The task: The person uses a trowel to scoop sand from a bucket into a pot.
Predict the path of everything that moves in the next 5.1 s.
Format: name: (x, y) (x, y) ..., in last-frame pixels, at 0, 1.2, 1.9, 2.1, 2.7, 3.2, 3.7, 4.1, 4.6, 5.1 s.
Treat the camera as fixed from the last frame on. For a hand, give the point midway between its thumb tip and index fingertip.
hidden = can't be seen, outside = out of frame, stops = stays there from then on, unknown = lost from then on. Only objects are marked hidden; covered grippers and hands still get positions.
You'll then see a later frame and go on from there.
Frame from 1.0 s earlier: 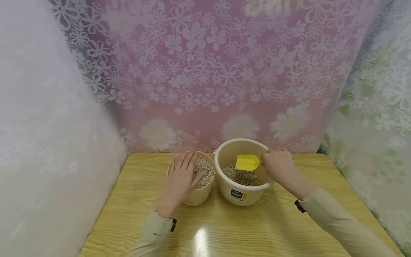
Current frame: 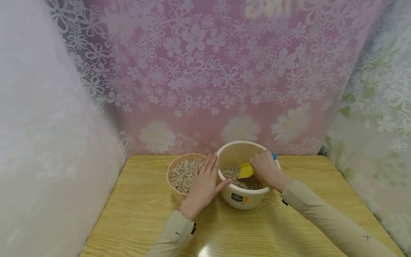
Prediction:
yellow plastic trowel with blue handle tip: (249, 169) (240, 174) (242, 175) (242, 170) (251, 162) (257, 164) (257, 165) (258, 166) (257, 165) (247, 158)
right hand: (262, 164) (250, 169) (250, 173) (252, 168) (262, 164) (269, 166) (270, 167) (270, 168) (270, 167) (259, 162)

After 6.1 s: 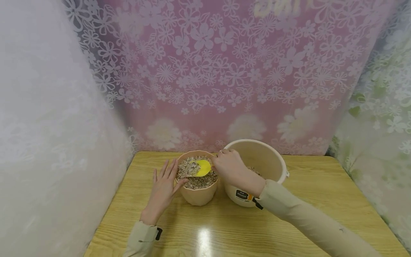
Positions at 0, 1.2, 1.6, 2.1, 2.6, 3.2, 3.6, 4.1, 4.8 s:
yellow plastic trowel with blue handle tip: (206, 167) (221, 159) (241, 152) (265, 160) (263, 165) (258, 169) (252, 168) (247, 170) (246, 172)
right hand: (217, 165) (236, 151) (253, 151) (277, 159) (275, 162) (268, 162) (264, 164) (258, 167) (254, 170)

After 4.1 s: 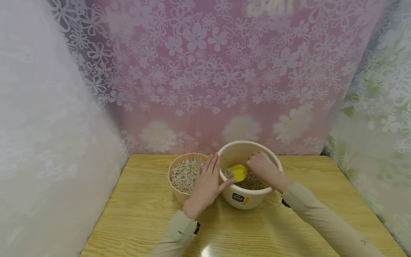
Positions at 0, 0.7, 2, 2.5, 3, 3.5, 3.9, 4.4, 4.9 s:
yellow plastic trowel with blue handle tip: (243, 172) (242, 174) (260, 164) (262, 165) (261, 165) (255, 162) (234, 158) (210, 172) (205, 176)
right hand: (254, 168) (250, 172) (273, 168) (274, 168) (274, 168) (268, 164) (247, 160) (222, 170) (216, 169)

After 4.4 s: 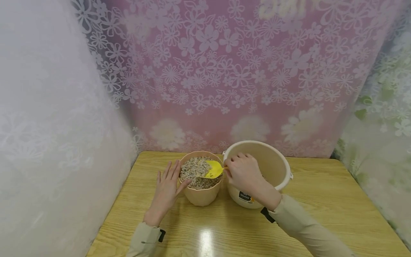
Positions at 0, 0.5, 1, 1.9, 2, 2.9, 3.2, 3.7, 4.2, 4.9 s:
yellow plastic trowel with blue handle tip: (218, 169) (213, 173) (225, 157) (267, 155) (270, 157) (260, 172) (257, 170) (253, 170) (250, 172) (249, 177)
right hand: (230, 168) (224, 166) (240, 150) (280, 151) (283, 153) (272, 163) (268, 164) (265, 164) (263, 165) (257, 175)

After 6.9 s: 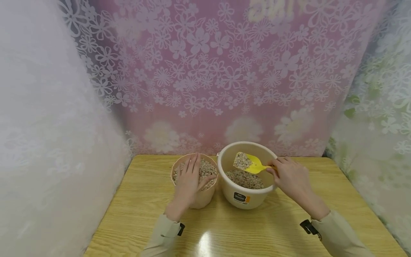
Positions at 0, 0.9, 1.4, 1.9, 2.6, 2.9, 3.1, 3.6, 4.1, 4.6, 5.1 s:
yellow plastic trowel with blue handle tip: (258, 166) (250, 159) (228, 162) (210, 173) (211, 173) (215, 163) (217, 157) (237, 150) (258, 157) (256, 164) (252, 169)
left hand: (211, 165) (185, 173) stops
right hand: (270, 167) (262, 162) (242, 163) (221, 170) (222, 166) (227, 152) (230, 147) (251, 145) (271, 155) (271, 158) (264, 164)

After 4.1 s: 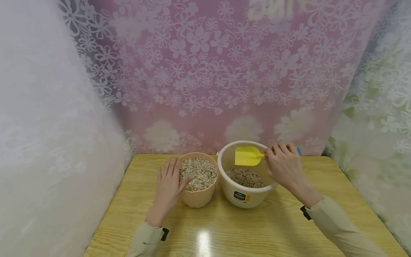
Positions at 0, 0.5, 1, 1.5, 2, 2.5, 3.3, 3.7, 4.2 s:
yellow plastic trowel with blue handle tip: (258, 156) (256, 163) (252, 168) (249, 168) (245, 169) (241, 170) (242, 177) (243, 171) (251, 161)
left hand: (191, 167) (226, 164) (233, 166) unknown
right hand: (271, 154) (271, 157) (264, 163) (261, 162) (257, 161) (253, 161) (250, 172) (252, 168) (261, 159)

